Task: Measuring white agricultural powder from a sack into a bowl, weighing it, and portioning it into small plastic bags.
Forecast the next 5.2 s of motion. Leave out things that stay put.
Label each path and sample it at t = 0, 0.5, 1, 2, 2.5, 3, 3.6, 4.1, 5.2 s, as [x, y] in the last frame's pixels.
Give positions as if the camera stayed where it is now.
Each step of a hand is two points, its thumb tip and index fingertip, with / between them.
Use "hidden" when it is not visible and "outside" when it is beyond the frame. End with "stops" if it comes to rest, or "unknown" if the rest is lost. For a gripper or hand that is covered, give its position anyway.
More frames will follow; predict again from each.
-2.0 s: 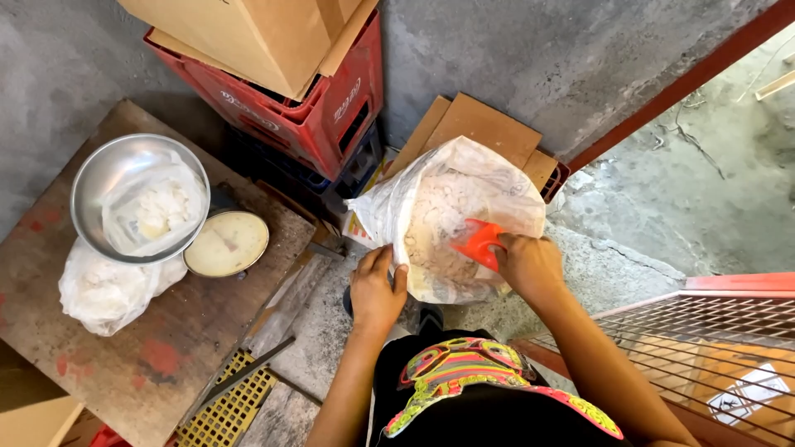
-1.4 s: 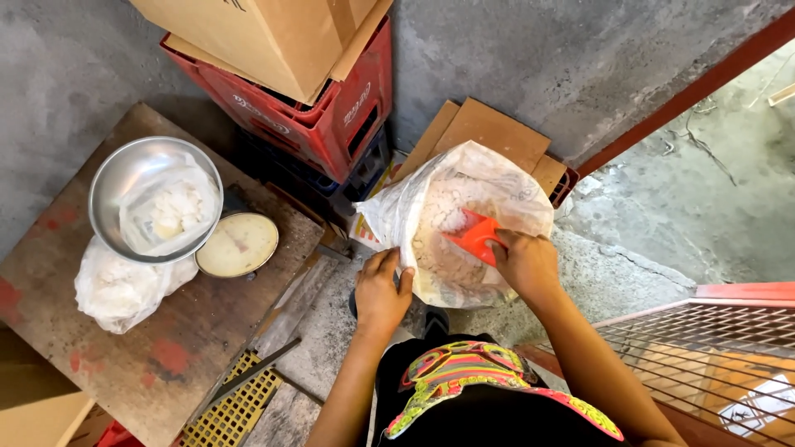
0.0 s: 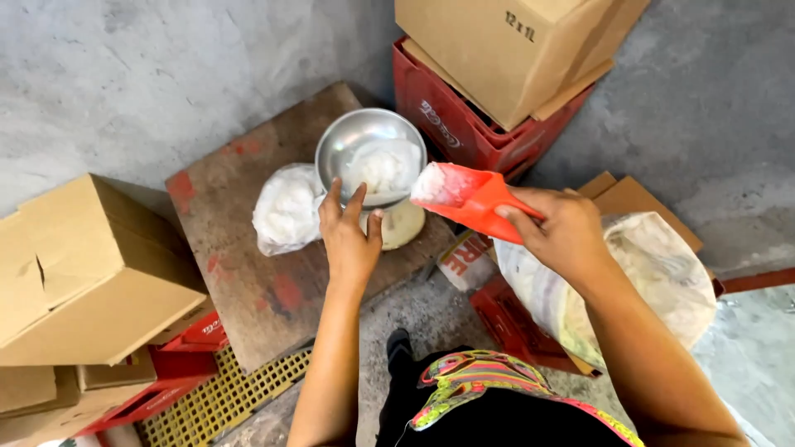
red plastic scoop: [470, 199] [447, 168] [579, 236] [585, 324] stops
small plastic bag of white powder: [380, 170] [380, 170] [380, 170] [380, 170] [380, 170] [380, 177] [355, 131] [349, 127] [365, 148]
left hand: [377, 213]/[362, 184] [368, 192]/[360, 172] [485, 239]/[481, 211] [512, 298]/[509, 269] [347, 216]/[328, 190] [356, 175]/[346, 157] [304, 117]/[305, 87] [327, 73]/[321, 38] [349, 85]/[339, 47]
right hand: [504, 207]/[508, 189] [442, 179]/[446, 160] [608, 250]/[617, 239] [642, 300]/[651, 277] [461, 206]/[457, 182] [405, 143]/[407, 136] [401, 82]/[394, 76] [364, 129]/[348, 80] [388, 156]/[373, 145]

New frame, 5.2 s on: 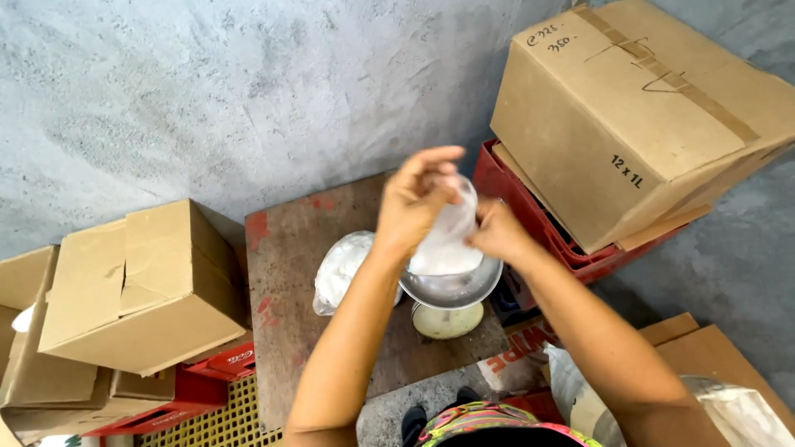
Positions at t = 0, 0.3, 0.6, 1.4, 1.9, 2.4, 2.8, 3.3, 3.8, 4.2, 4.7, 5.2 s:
small plastic bag of white powder: [447, 238] [452, 221] [436, 224] [456, 246] [456, 265] [464, 265] [464, 268] [457, 270] [500, 236] [462, 261] [455, 269] [453, 267]
left hand: [455, 187]/[456, 154] [472, 264]/[439, 231] [464, 245]/[454, 244] [472, 243]/[450, 264] [458, 245]/[455, 248] [464, 245]/[459, 244] [462, 242]/[461, 245] [453, 250]/[448, 244] [476, 236]/[483, 231] [451, 246]/[454, 244] [447, 242]/[452, 235] [456, 246]/[453, 243]
right hand: [463, 246]/[452, 231] [451, 200]/[449, 202] [437, 214]/[435, 215] [470, 248]/[435, 226] [494, 234]/[488, 239] [489, 220]/[469, 224] [475, 244]/[464, 239] [495, 244]/[492, 240] [448, 296]/[440, 301] [483, 239]/[480, 244] [458, 257]/[462, 246] [463, 250]/[468, 243]

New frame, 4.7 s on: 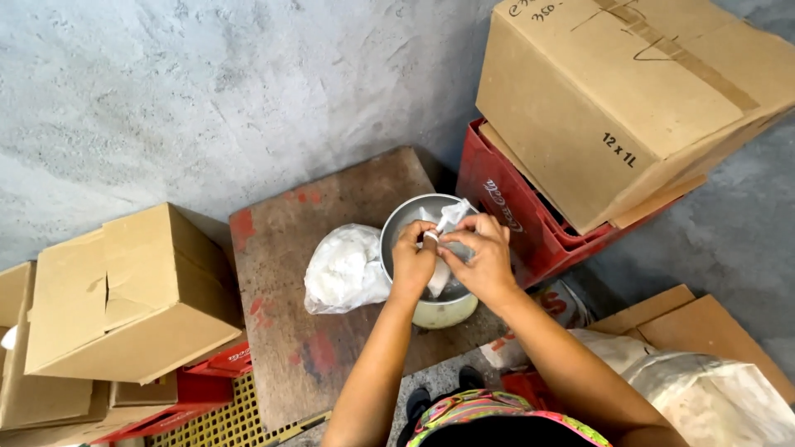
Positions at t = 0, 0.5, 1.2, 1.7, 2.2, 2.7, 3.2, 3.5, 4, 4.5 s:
small plastic bag of white powder: [441, 261] [439, 259] [437, 265] [441, 251] [442, 250] [437, 260] [297, 381] outside outside outside
left hand: [430, 234]/[435, 227] [439, 238]/[436, 235] [434, 238]/[436, 241] [450, 251]/[438, 239] [433, 263]/[422, 247] [423, 279]/[419, 274] [266, 410]/[259, 407] outside outside outside
right hand: [442, 252]/[445, 240] [447, 242]/[451, 234] [452, 244]/[441, 238] [451, 232]/[455, 225] [474, 245]/[457, 218] [454, 249]/[449, 240] [321, 360]/[317, 349] outside outside outside

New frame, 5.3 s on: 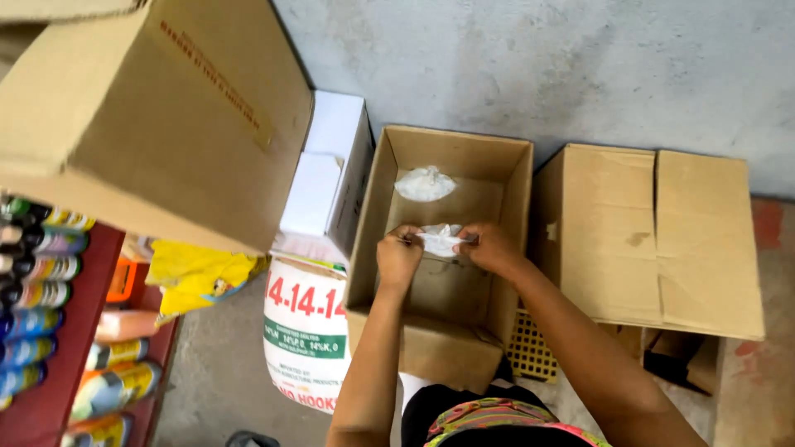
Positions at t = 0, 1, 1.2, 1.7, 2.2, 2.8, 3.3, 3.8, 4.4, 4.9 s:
small plastic bag of white powder: [441, 241] [442, 222] [472, 225] [472, 225] [472, 225] hidden hidden hidden hidden hidden
left hand: [417, 236]/[419, 231] [472, 230]/[463, 204] [522, 243]/[523, 215] [697, 388]/[725, 359] outside outside outside outside outside outside
right hand: [455, 249]/[459, 241] [477, 234]/[489, 214] [528, 251]/[554, 236] [705, 429]/[752, 429] outside outside outside outside outside outside

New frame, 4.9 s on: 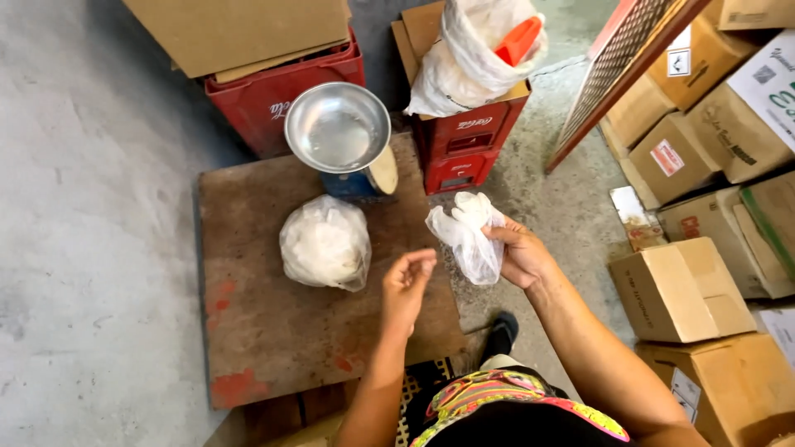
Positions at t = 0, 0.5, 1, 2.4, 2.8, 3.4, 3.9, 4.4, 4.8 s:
small empty clear plastic bag: [470, 238] [506, 221] [585, 229] [530, 141] [517, 136] [521, 141] [533, 135] [522, 122] [483, 77]
left hand: [435, 265]/[438, 256] [480, 212]/[478, 207] [614, 203]/[610, 195] [504, 135]/[504, 120] [498, 130]/[495, 126] [501, 156]/[498, 154] [533, 153]/[524, 150] [499, 128]/[493, 125] [476, 99]/[474, 85]
right hand: [486, 227]/[472, 210] [563, 230]/[551, 221] [621, 201]/[603, 201] [563, 122]/[555, 123] [534, 114]/[527, 104] [541, 105]/[533, 108] [549, 93]/[539, 103] [544, 90]/[534, 96] [506, 34]/[489, 35]

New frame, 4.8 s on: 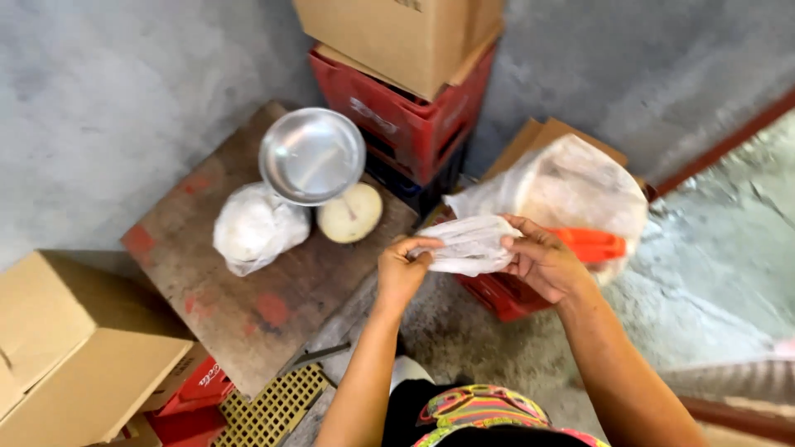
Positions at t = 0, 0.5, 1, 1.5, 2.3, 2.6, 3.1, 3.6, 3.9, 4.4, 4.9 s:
red plastic scoop: [584, 246] [584, 246] [584, 246] [584, 246] [556, 251] [603, 244] [581, 236] [593, 247] [574, 250] [576, 218] [566, 248]
small empty clear plastic bag: [470, 245] [316, 155] [317, 151] [319, 169] [339, 177] stops
left hand: [432, 254]/[440, 243] [290, 176]/[279, 148] [306, 176]/[288, 155] [326, 194]/[302, 169] [531, 241]/[506, 206] [506, 242]/[499, 212] [509, 243]/[501, 213] [513, 243]/[504, 214] [520, 244]/[510, 213] [517, 244]/[508, 215] [516, 250]/[507, 219]
right hand: [506, 236]/[499, 220] [348, 149]/[333, 123] [344, 147]/[316, 115] [357, 168]/[320, 150] [571, 267]/[577, 242] [605, 249]/[620, 240] [580, 237]/[595, 237] [594, 245]/[608, 247] [582, 247]/[593, 248] [591, 228]/[598, 229] [574, 253]/[589, 255]

